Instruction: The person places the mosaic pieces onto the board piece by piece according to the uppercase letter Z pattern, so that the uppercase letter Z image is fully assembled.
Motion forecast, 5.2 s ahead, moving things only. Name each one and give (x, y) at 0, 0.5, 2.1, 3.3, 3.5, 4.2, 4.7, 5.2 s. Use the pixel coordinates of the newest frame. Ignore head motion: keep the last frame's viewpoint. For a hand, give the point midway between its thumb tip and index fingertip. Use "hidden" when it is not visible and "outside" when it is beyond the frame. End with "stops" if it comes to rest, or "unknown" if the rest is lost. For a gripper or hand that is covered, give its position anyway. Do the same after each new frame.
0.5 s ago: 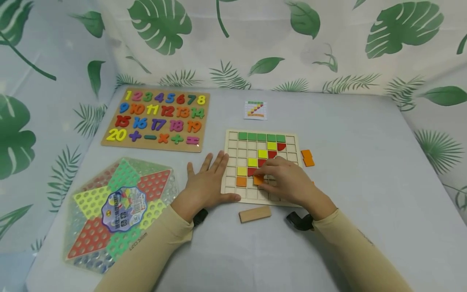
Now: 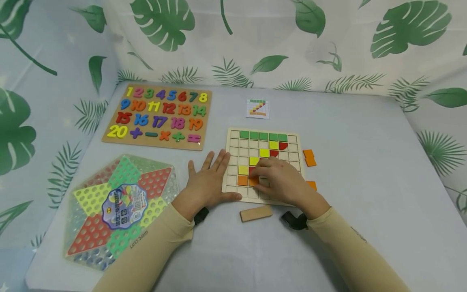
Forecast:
orange square mosaic tile: (312, 185) (312, 185) (313, 188) (264, 182) stops
right hand: (259, 183) (263, 184) (320, 189) (272, 184) (272, 184) (288, 175) (313, 165) (317, 164)

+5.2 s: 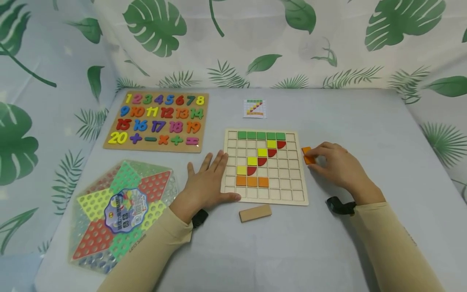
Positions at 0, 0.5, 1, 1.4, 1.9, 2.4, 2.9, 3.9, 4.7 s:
orange square mosaic tile: (309, 160) (309, 160) (308, 163) (309, 164) (286, 178) (275, 182) stops
orange square mosaic tile: (306, 151) (306, 151) (306, 151) (306, 151) (306, 151) (306, 151) (306, 151) (306, 151) (304, 166)
right hand: (315, 161) (314, 161) (314, 164) (316, 166) (295, 179) (282, 184) (291, 174) (313, 153) (312, 165)

